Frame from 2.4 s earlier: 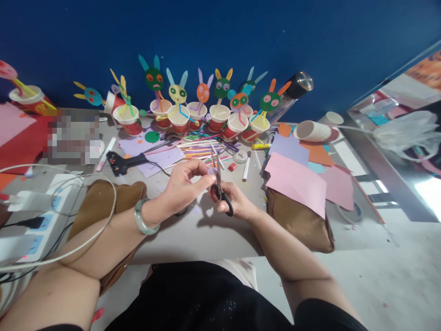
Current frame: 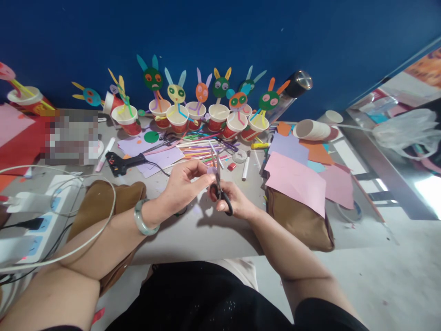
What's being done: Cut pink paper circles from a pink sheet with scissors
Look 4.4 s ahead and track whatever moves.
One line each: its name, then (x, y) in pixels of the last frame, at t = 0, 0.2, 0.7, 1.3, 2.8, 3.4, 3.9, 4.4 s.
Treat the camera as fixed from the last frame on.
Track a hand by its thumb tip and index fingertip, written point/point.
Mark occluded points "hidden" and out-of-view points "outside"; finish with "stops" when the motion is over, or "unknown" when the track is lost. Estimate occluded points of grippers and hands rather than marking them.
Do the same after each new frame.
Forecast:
black-handled scissors: (219, 185) (219, 185) (219, 184) (219, 184) (217, 181) (224, 181) (238, 170) (241, 167)
left hand: (216, 175)/(207, 180) (217, 175)/(209, 181) (216, 175)/(207, 180) (214, 173)/(205, 179) (210, 170)/(201, 176) (207, 166)/(202, 170) (212, 168)/(207, 173) (218, 176)/(214, 183)
right hand: (219, 209)/(215, 201) (218, 208)/(216, 201) (219, 208)/(216, 201) (218, 207)/(218, 202) (217, 206)/(218, 203) (228, 199)/(221, 200) (225, 183)/(223, 186) (217, 180)/(220, 180)

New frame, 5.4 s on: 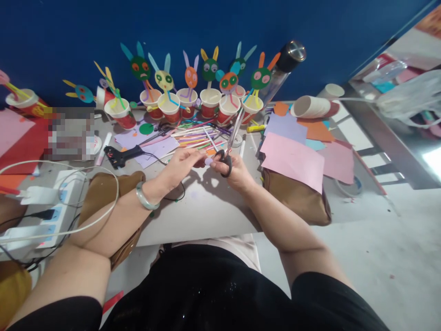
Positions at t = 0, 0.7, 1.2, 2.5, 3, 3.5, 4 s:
black-handled scissors: (229, 151) (216, 162) (210, 165) stops
small lilac paper piece: (209, 162) (202, 150) stops
left hand: (208, 151)/(207, 161) (205, 151)/(198, 154) stops
right hand: (208, 162)/(213, 165) (208, 180)/(208, 176) (204, 186)/(205, 182) (203, 184)/(208, 182) stops

